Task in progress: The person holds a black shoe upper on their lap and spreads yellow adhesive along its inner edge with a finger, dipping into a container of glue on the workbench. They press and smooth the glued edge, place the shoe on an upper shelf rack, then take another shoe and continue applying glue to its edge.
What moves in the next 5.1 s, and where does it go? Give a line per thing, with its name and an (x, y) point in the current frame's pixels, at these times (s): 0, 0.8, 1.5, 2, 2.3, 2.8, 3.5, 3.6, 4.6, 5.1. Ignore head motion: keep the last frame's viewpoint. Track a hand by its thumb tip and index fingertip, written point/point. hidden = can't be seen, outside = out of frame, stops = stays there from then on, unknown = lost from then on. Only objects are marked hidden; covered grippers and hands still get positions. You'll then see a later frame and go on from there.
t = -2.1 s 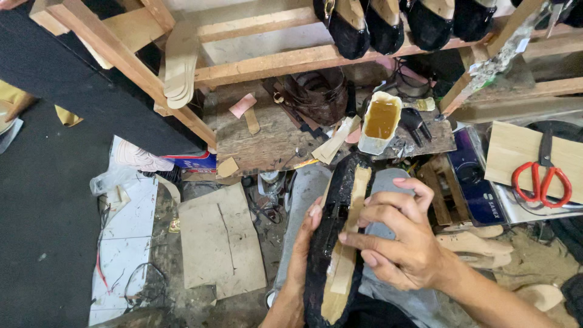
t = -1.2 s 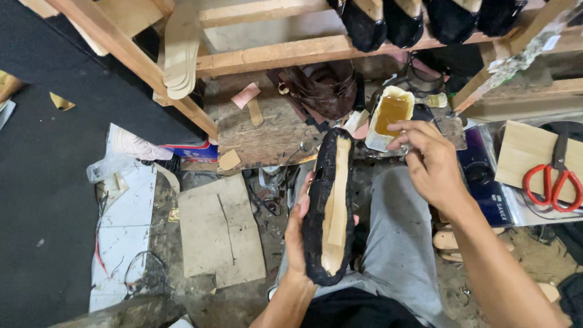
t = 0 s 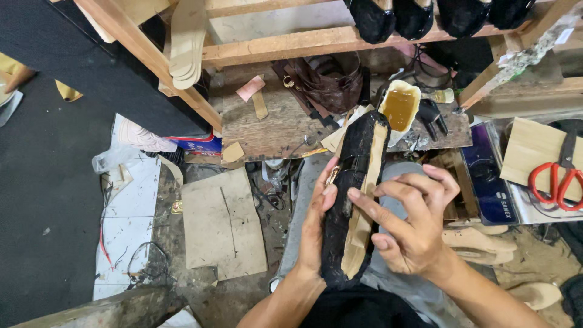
right hand: (373, 242)/(356, 201) (371, 253)/(353, 215) (367, 249)/(349, 218) (364, 264)/(351, 234) (365, 264)/(349, 234) (364, 270)/(346, 241) (363, 263)/(347, 237) (364, 262)/(348, 234) (370, 249)/(352, 224) (373, 233)/(353, 210)

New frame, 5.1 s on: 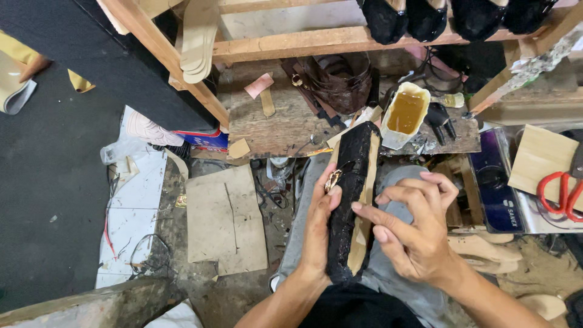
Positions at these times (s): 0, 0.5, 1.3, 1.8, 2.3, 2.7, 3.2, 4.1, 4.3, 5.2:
black shoe with tan insole: (353, 202) (352, 206) (367, 190) (322, 201) (348, 196) (358, 192) (354, 195) (358, 200) stops
left hand: (334, 190)/(337, 161) (332, 196)/(336, 165) (362, 236)/(324, 178) (336, 229)/(291, 189) (364, 223)/(324, 195) (367, 227)/(337, 199) (366, 226)/(334, 198) (369, 228)/(340, 197) (369, 229)/(339, 197) (371, 233)/(342, 197)
right hand: (375, 234)/(357, 210) (375, 224)/(359, 199) (487, 151)/(440, 130) (418, 135)/(405, 114) (407, 176)/(395, 163) (396, 271)/(353, 205) (383, 261)/(355, 213) (386, 247)/(359, 206) (385, 257)/(357, 217) (385, 265)/(357, 226)

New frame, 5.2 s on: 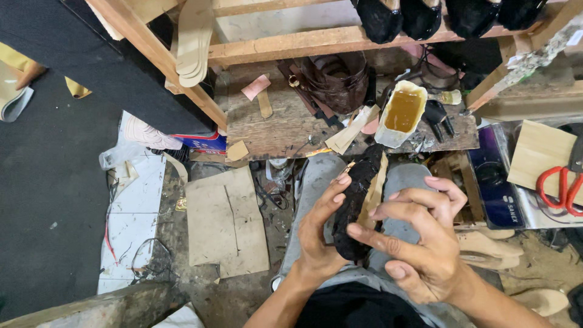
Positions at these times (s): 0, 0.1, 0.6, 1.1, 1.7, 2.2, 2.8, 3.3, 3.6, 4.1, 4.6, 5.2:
black shoe with tan insole: (360, 203) (360, 203) (361, 205) (362, 206) (361, 204) (363, 206) (362, 210) (361, 216) (347, 212) (339, 203) (360, 200) (361, 206)
left hand: (371, 233)/(341, 198) (371, 232)/(341, 197) (373, 231)/(343, 196) (373, 234)/(343, 196) (370, 230)/(345, 196) (373, 232)/(351, 199) (374, 236)/(348, 203) (374, 240)/(347, 209) (366, 240)/(326, 199) (358, 229)/(315, 188) (374, 227)/(339, 202) (372, 225)/(340, 207)
right hand: (386, 265)/(356, 227) (381, 265)/(357, 229) (380, 263)/(358, 226) (373, 273)/(362, 239) (376, 268)/(363, 239) (383, 262)/(365, 234) (394, 250)/(368, 223) (384, 269)/(362, 242) (454, 138)/(434, 125) (415, 132)/(401, 120) (398, 261)/(364, 199) (412, 250)/(369, 210)

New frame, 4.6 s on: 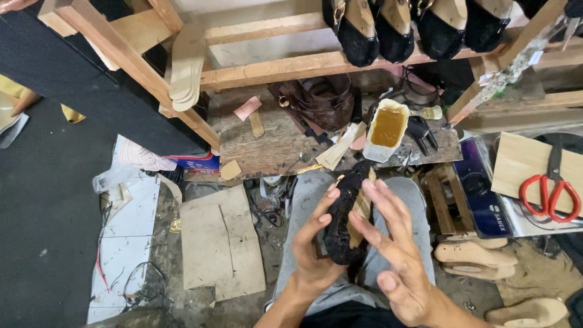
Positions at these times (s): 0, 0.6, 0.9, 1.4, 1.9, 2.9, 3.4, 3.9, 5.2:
black shoe with tan insole: (349, 214) (349, 220) (351, 221) (351, 222) (353, 226) (360, 234) (362, 237) (363, 240) (366, 250)
left hand: (364, 240)/(328, 217) (362, 239)/(329, 222) (362, 246)/(331, 221) (364, 244)/(331, 219) (367, 251)/(334, 220) (374, 269)/(339, 216) (376, 274)/(339, 214) (374, 276)/(339, 213) (373, 284)/(351, 209)
right hand: (385, 273)/(351, 213) (398, 261)/(357, 224) (393, 261)/(357, 225) (391, 263)/(357, 228) (387, 273)/(356, 239) (388, 272)/(354, 238) (379, 282)/(359, 247) (373, 277)/(355, 241) (378, 266)/(361, 236)

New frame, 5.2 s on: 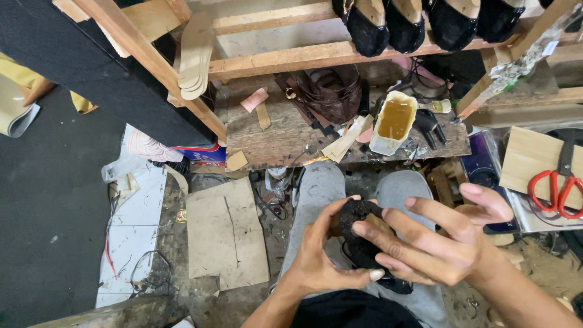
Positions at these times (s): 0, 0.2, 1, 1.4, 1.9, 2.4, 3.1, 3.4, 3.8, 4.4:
black shoe with tan insole: (370, 239) (372, 243) (375, 251) (371, 243) (368, 240) (369, 238) (352, 238) (328, 242) (334, 256) (347, 257)
left hand: (376, 272)/(356, 198) (375, 274)/(356, 199) (372, 274)/(358, 201) (376, 280)/(359, 201) (379, 276)/(359, 205) (376, 274)/(358, 208) (331, 250)/(338, 189) (303, 247)/(331, 194) (304, 264)/(339, 213) (320, 269)/(344, 210)
right hand: (381, 253)/(365, 224) (384, 257)/(366, 219) (380, 254)/(373, 231) (393, 259)/(370, 230) (393, 257)/(373, 231) (394, 244)/(373, 222) (439, 251)/(399, 225) (426, 262)/(397, 223) (422, 280)/(395, 236) (421, 259)/(426, 183)

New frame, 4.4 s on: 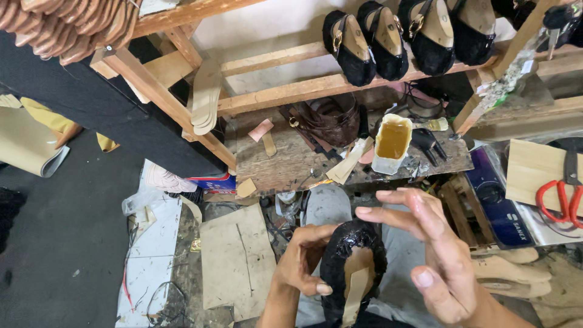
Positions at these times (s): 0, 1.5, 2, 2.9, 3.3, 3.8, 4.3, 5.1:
black shoe with tan insole: (353, 276) (297, 218) (339, 227) (352, 232) (357, 238) (359, 243) (360, 246) (320, 251)
left hand: (327, 289)/(348, 229) (302, 237)/(276, 210) (361, 251)/(320, 216) (369, 258)/(340, 216) (374, 271)/(341, 213) (374, 276)/(344, 212) (374, 280)/(347, 213) (284, 223)/(317, 208)
right hand: (417, 271)/(413, 197) (415, 165)/(403, 154) (397, 266)/(367, 226) (386, 290)/(356, 241) (377, 286)/(361, 247) (377, 288)/(357, 247) (371, 281)/(356, 243) (398, 153)/(398, 134)

